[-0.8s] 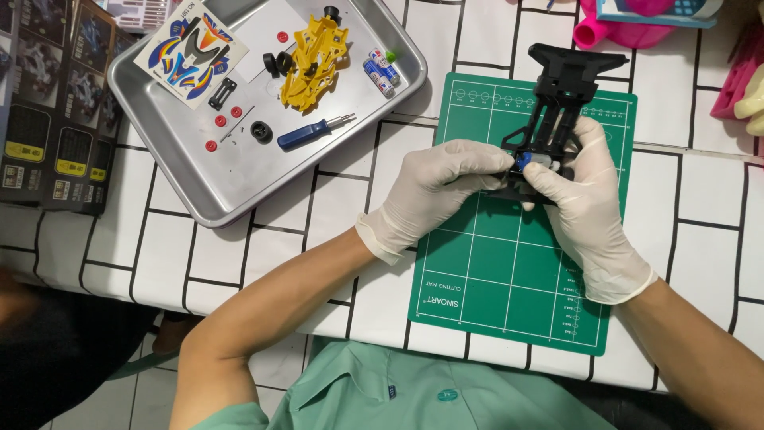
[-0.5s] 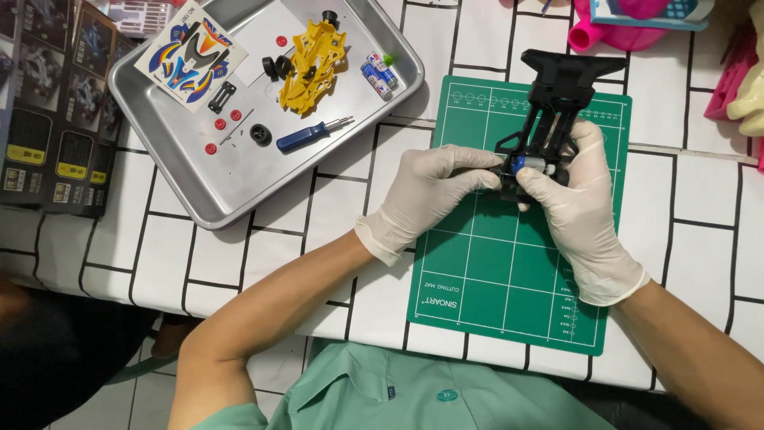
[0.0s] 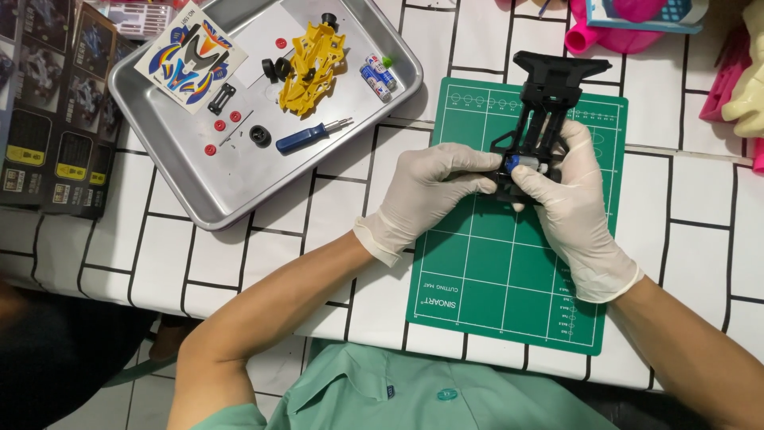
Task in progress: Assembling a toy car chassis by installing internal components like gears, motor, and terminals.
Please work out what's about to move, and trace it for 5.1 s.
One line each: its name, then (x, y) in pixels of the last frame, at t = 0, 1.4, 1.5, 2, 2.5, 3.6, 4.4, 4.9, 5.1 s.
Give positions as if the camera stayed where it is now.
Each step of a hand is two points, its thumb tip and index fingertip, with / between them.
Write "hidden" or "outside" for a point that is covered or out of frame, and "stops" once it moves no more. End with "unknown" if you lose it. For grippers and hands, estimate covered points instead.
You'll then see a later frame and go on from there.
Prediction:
left hand: (494, 191)/(495, 160) (491, 181)/(488, 158) (492, 182)/(489, 158) (490, 182)/(488, 160) (492, 166)/(493, 146) (485, 161)/(487, 148) (486, 158)/(484, 150) (486, 159)/(488, 145) (486, 159)/(488, 145)
right hand: (515, 166)/(540, 125) (511, 166)/(539, 135) (511, 167)/(539, 135) (509, 166)/(537, 135) (526, 150)/(537, 120) (523, 153)/(531, 119) stops

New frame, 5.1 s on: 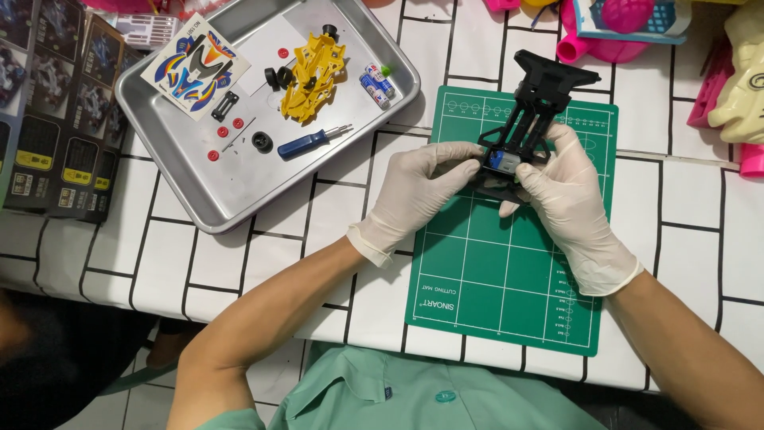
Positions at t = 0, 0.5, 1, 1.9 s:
black toy car chassis with motor: (528, 125) (527, 127) (527, 126) (556, 125)
left hand: (481, 165)/(483, 150) (479, 160)/(480, 153) (483, 169)/(482, 150) (400, 100)/(394, 96)
right hand: (516, 162)/(527, 130) (516, 164)/(526, 133) (520, 158)/(526, 129) (511, 177)/(548, 127)

